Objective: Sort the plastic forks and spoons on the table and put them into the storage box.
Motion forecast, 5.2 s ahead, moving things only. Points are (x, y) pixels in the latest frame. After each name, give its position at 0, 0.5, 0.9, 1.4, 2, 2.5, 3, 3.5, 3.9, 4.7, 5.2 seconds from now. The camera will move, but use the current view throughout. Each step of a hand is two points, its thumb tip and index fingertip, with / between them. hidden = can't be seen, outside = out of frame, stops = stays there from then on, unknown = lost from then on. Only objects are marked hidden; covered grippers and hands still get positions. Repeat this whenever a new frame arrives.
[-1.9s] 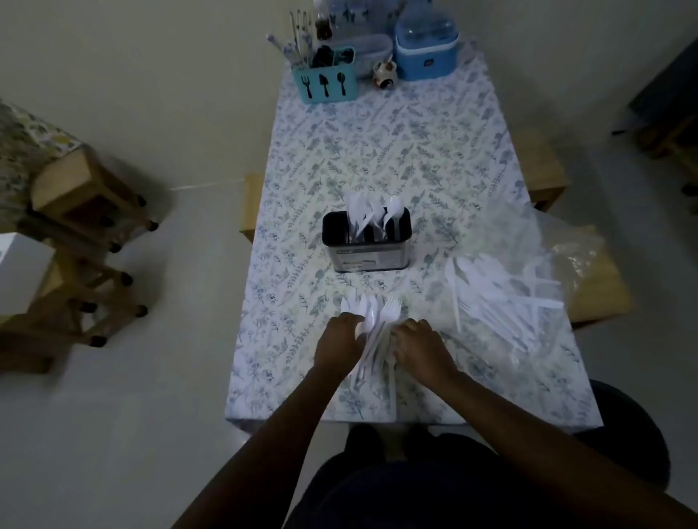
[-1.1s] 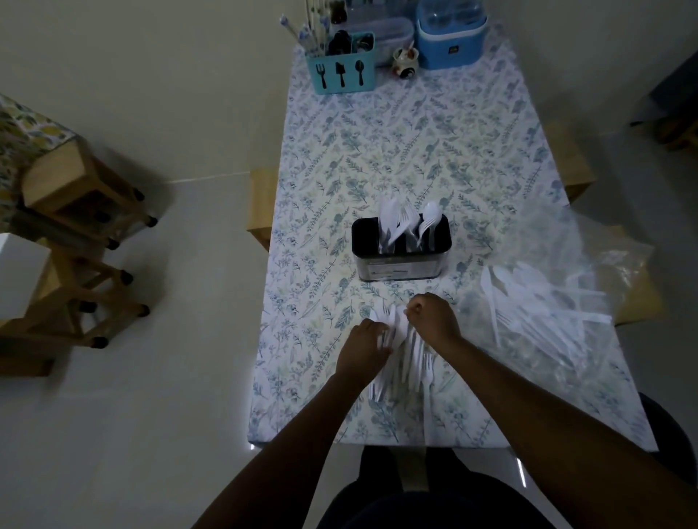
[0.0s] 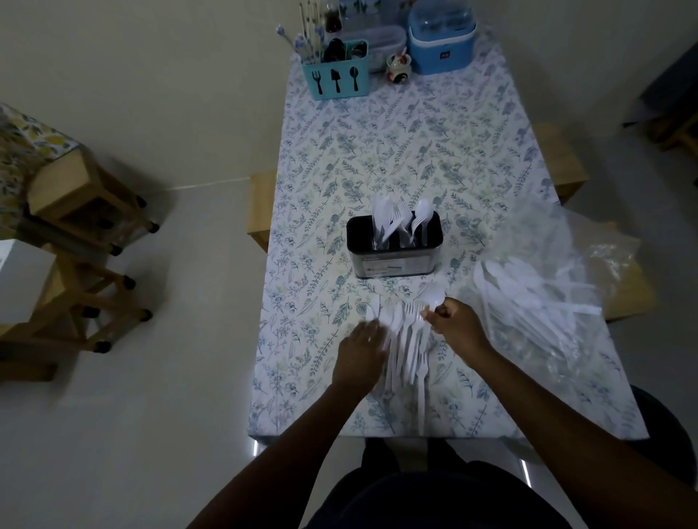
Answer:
bunch of white plastic spoons: (430, 309) (442, 317) (446, 323) (446, 323) (433, 322) (435, 319) (426, 318) (424, 317) (426, 317) (437, 321) (427, 316)
bunch of white plastic knives: (395, 347) (382, 335) (384, 334) (395, 340) stops
left hand: (386, 348)/(381, 322) (412, 368)/(415, 335) (411, 363)/(415, 333) (401, 339)/(397, 323) (386, 330)/(394, 327) (398, 331)/(400, 325) (407, 336)/(408, 328) (411, 339)/(407, 328) (415, 337)/(409, 326) (399, 334)/(404, 336) (406, 337)/(411, 342)
right hand: (421, 311)/(437, 323) (436, 316)/(443, 328) (440, 318)/(446, 329) (440, 319)/(449, 332) (428, 321)/(439, 328) (430, 316)/(429, 322) (427, 313)/(426, 315) (425, 302)/(425, 312) (435, 310)/(430, 307) (448, 307)/(444, 309) (435, 306)/(434, 302)

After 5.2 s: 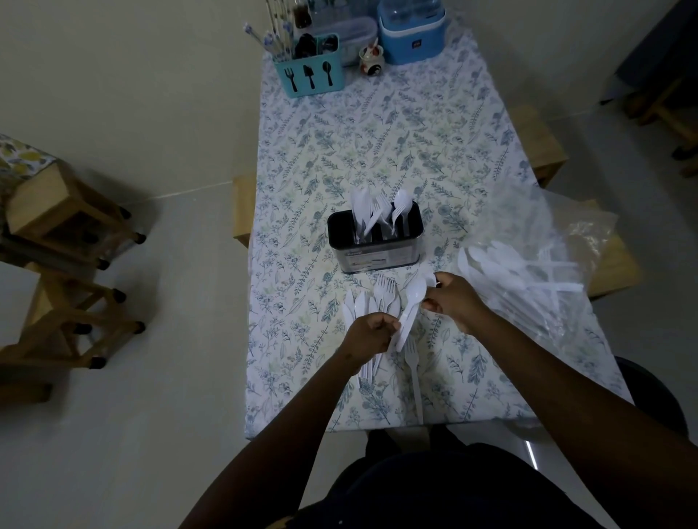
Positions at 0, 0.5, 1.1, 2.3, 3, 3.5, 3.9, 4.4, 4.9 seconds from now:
bunch of white plastic spoons: (413, 305) (406, 305) (409, 303) (424, 225) (413, 201) (417, 216) (407, 209) stops
bunch of white plastic forks: (414, 376) (414, 376) (414, 376) (414, 376) (414, 376) (414, 376) (414, 376) (411, 371) (422, 354)
left hand: (394, 328)/(399, 332) (394, 328)/(395, 329) (400, 316)/(395, 325) (399, 285)/(392, 282) (389, 274)/(387, 277) (387, 277)/(386, 278) (383, 307)/(381, 303) (379, 334)/(376, 323) (382, 315)/(378, 302)
right hand: (421, 295)/(419, 291) (418, 288)/(417, 288) (422, 290)/(420, 288) (434, 198)/(436, 187) (417, 181)/(415, 176) (414, 222)/(419, 199) (411, 306)/(412, 287) (404, 379)/(417, 354) (420, 357)/(433, 345)

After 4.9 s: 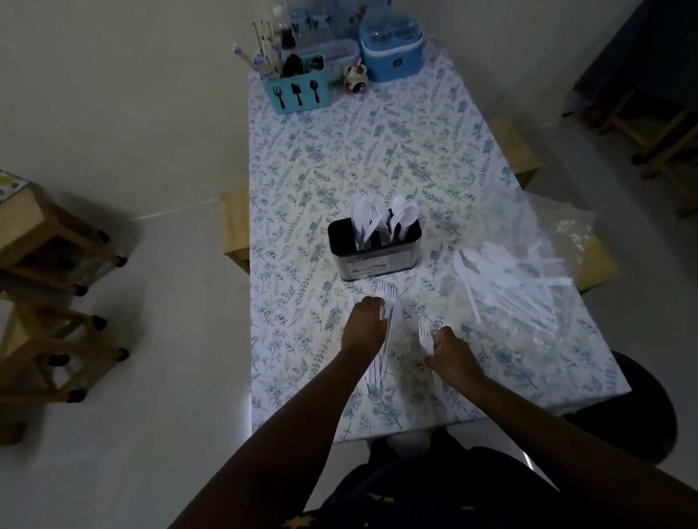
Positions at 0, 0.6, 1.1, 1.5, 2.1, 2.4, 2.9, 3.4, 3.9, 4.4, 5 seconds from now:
bunch of white plastic forks: (431, 353) (436, 328) (426, 322) (415, 328) (398, 337) (401, 336) (401, 337) (408, 326) (410, 318) (404, 319) (400, 319)
left hand: (386, 319)/(381, 307) (393, 304)/(383, 309) (397, 306)/(392, 312) (351, 319)/(356, 318) (359, 332)/(354, 337) (358, 326)/(354, 326) (369, 335)/(360, 345) (362, 328)/(362, 326) (390, 321)/(388, 325) (397, 330)/(396, 338) (397, 329)/(401, 339)
right hand: (427, 358)/(438, 345) (432, 340)/(442, 335) (421, 318)/(427, 326) (409, 324)/(419, 329) (392, 334)/(403, 339) (397, 334)/(405, 340) (396, 334)/(403, 337) (401, 322)/(409, 314) (414, 299)/(418, 308) (409, 305)/(416, 308) (401, 296)/(405, 303)

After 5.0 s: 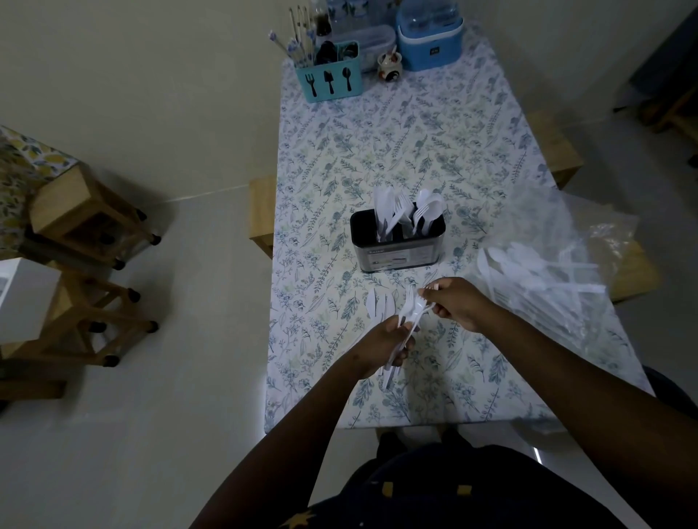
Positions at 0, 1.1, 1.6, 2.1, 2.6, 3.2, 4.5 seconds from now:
bunch of white plastic forks: (416, 314) (421, 288) (420, 203) (413, 196) (407, 221) stops
left hand: (412, 324)/(415, 334) (426, 312)/(422, 310) (402, 283)/(395, 277) (396, 277)/(392, 278) (397, 278)/(394, 282) (384, 296)/(382, 292) (386, 338)/(369, 324)
right hand: (419, 291)/(422, 298) (419, 273)/(425, 271) (428, 180)/(437, 176) (413, 177)/(416, 172) (403, 217)/(398, 209) (415, 258)/(411, 236) (427, 355)/(423, 340)

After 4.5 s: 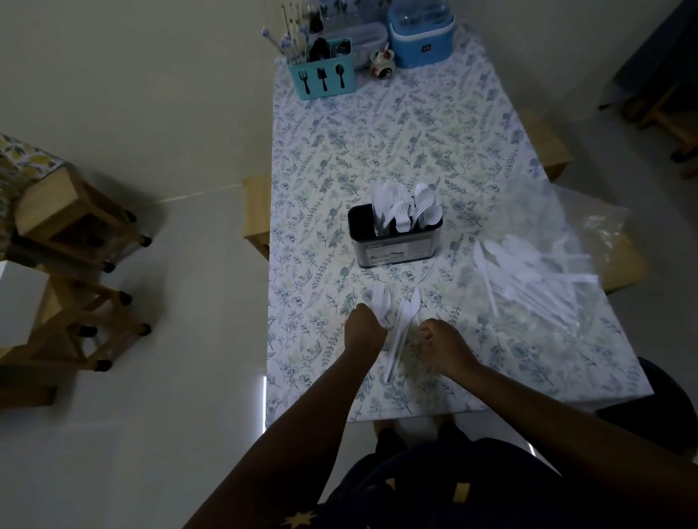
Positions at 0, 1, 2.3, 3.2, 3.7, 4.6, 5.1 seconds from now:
bunch of white plastic knives: (390, 325) (384, 320) (414, 313) (426, 302) (416, 298) (424, 315) (425, 315)
left hand: (386, 332)/(369, 319) (373, 337)/(359, 334) (395, 327)/(396, 328) (422, 319)/(431, 321) (414, 318)/(419, 319) (426, 320)/(428, 336) (437, 325)/(428, 341)
right hand: (427, 347)/(422, 333) (407, 339)/(418, 330) (436, 302)/(427, 311) (428, 290)/(438, 296) (450, 259)/(450, 281) (445, 253)/(443, 240) (434, 246)/(418, 259)

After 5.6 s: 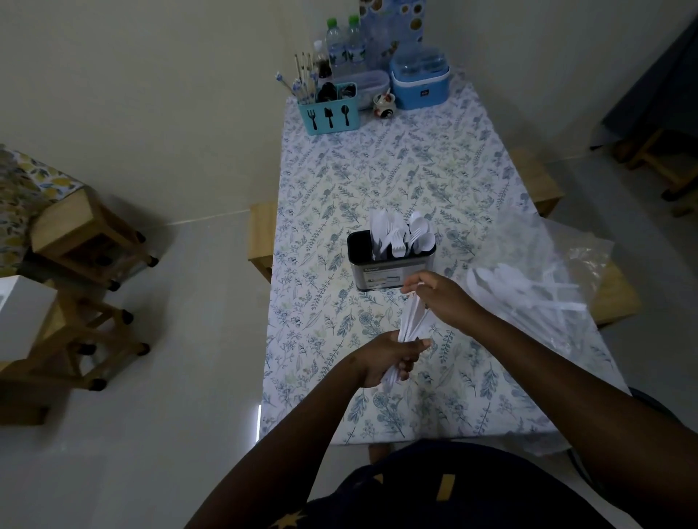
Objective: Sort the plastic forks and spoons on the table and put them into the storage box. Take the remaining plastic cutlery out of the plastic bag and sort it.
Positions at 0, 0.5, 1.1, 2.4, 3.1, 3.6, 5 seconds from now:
bunch of white plastic knives: (409, 329) (413, 309) (407, 269) (380, 243) (384, 233) stops
left hand: (430, 344)/(413, 345) (424, 330)/(413, 332) (416, 291)/(405, 283) (384, 285)/(379, 286) (416, 303)/(410, 302) (479, 334)/(475, 331) (476, 348)/(484, 343)
right hand: (418, 287)/(403, 288) (392, 291)/(410, 291) (404, 263)/(407, 258) (387, 250)/(383, 243) (448, 305)/(448, 281) (519, 369)/(517, 345) (572, 243)/(585, 224)

